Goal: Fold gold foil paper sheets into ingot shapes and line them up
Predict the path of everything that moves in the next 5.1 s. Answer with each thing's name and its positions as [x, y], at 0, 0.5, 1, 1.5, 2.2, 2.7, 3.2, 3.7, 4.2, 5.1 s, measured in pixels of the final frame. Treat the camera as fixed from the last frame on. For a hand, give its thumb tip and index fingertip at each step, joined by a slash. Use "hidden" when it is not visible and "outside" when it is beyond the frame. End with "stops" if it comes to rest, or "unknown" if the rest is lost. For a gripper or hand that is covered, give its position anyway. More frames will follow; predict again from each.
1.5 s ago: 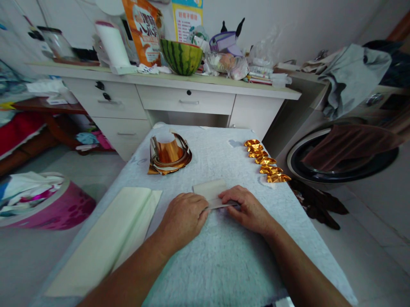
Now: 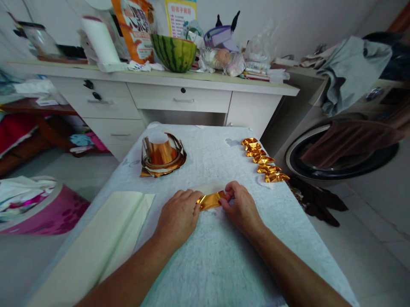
left hand: [197, 204]/[203, 202] [197, 205]/[206, 199] [197, 205]/[206, 195] [200, 200]/[199, 210] [199, 207]/[196, 213] [198, 204]/[197, 208] [198, 204]/[205, 196] [195, 201]/[192, 185] [196, 202]/[197, 192] [199, 193]/[200, 191]
right hand: [224, 200]/[225, 194] [227, 199]/[225, 191] [226, 199]/[222, 189] [223, 194]/[222, 202] [224, 199]/[222, 202] [223, 197]/[223, 199] [224, 197]/[223, 191] [224, 196]/[225, 192] [225, 197]/[227, 190] [222, 196]/[223, 201]

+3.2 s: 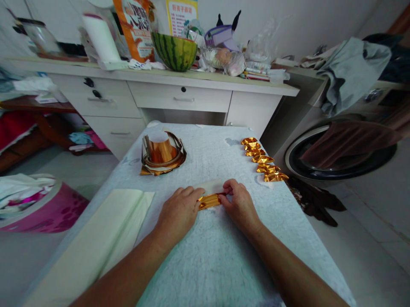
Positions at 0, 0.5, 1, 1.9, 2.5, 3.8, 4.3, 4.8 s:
gold foil paper sheet with white backing: [210, 196] [207, 195] [208, 195] [207, 191] [206, 191] [211, 188] [213, 190] [209, 193]
left hand: [197, 202]/[204, 195] [195, 200]/[191, 183] [196, 200]/[197, 190] [199, 192]/[199, 189] [200, 192]/[201, 187] [200, 191]/[196, 198] [199, 192]/[199, 194] [200, 197]/[202, 197]
right hand: [223, 196]/[223, 190] [223, 195]/[225, 191] [224, 195]/[226, 189] [221, 195]/[222, 199] [221, 196]/[224, 202] [225, 188]/[225, 192] [226, 189]/[226, 190] [223, 193]/[227, 198]

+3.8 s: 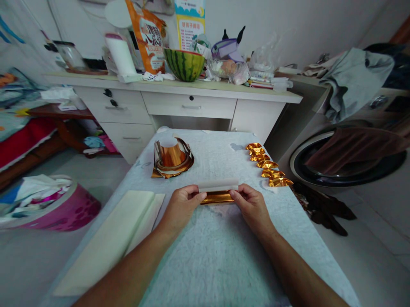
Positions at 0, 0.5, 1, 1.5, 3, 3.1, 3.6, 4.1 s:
gold foil paper sheet with white backing: [218, 191] [220, 193] [216, 196] [215, 197] [217, 202] [214, 203] [213, 202] [218, 202]
left hand: [207, 194]/[204, 200] [207, 195]/[207, 196] [208, 200]/[209, 200] [203, 201]/[201, 201] [209, 207]/[218, 208] [207, 208]/[219, 207] [203, 209]/[212, 204] [201, 211]/[212, 209]
right hand: [231, 192]/[231, 196] [232, 193]/[232, 194] [229, 197]/[233, 202] [227, 199]/[229, 202] [225, 202]/[222, 206] [221, 203]/[222, 206] [209, 208]/[221, 203] [225, 207]/[230, 200]

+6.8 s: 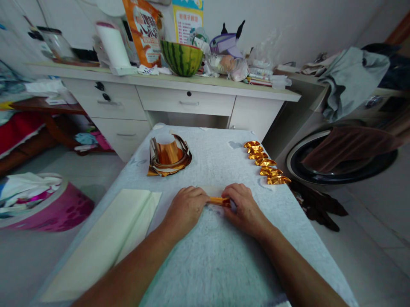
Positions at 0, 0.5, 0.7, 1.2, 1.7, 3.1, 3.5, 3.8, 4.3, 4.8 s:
left hand: [207, 202]/[210, 205] [199, 201]/[205, 205] [196, 208]/[205, 208] [209, 216]/[211, 217] [212, 209]/[211, 216] [210, 208]/[209, 215] [209, 210]/[212, 212] [209, 211]/[217, 210] stops
right hand: [228, 208]/[223, 202] [225, 214]/[217, 213] [222, 216]/[215, 216] [222, 216]/[221, 216] [220, 208]/[221, 213] [220, 207]/[222, 211] [219, 208]/[222, 212] [220, 208]/[222, 210] [216, 211]/[222, 208] [221, 210]/[220, 201]

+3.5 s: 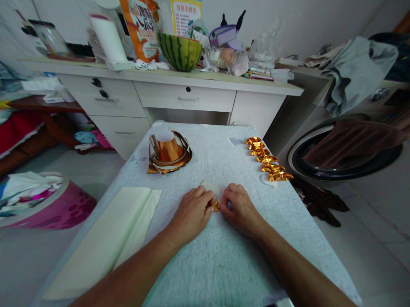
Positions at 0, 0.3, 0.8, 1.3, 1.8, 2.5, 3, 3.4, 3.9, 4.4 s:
gold foil paper sheet with white backing: [217, 200] [215, 201] [216, 200] [216, 201] [217, 200] [212, 197] [211, 202] [206, 190] [209, 198] [209, 199]
left hand: [211, 207]/[213, 209] [211, 208]/[219, 207] [211, 209]/[220, 206] [210, 209]/[220, 205] [210, 209]/[220, 205] [208, 204]/[209, 183] [202, 198]/[203, 177] [199, 192]/[200, 178] [204, 200]/[206, 182] [202, 197]/[206, 185]
right hand: [221, 205]/[223, 209] [221, 205]/[223, 207] [218, 208]/[223, 205] [222, 207]/[222, 198] [233, 208]/[223, 195] [222, 208]/[226, 196] [225, 209]/[225, 197] [230, 201]/[228, 191] [224, 210]/[215, 201] [216, 214]/[212, 204]

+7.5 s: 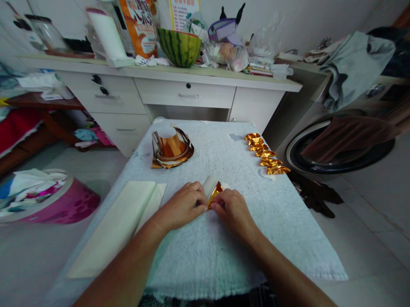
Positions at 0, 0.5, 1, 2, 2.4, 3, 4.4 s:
right hand: [214, 204]/[215, 207] [217, 206]/[215, 206] [214, 203]/[216, 205] [215, 203]/[217, 205] [216, 203]/[217, 204] [217, 203]/[217, 204] [223, 203]/[221, 188]

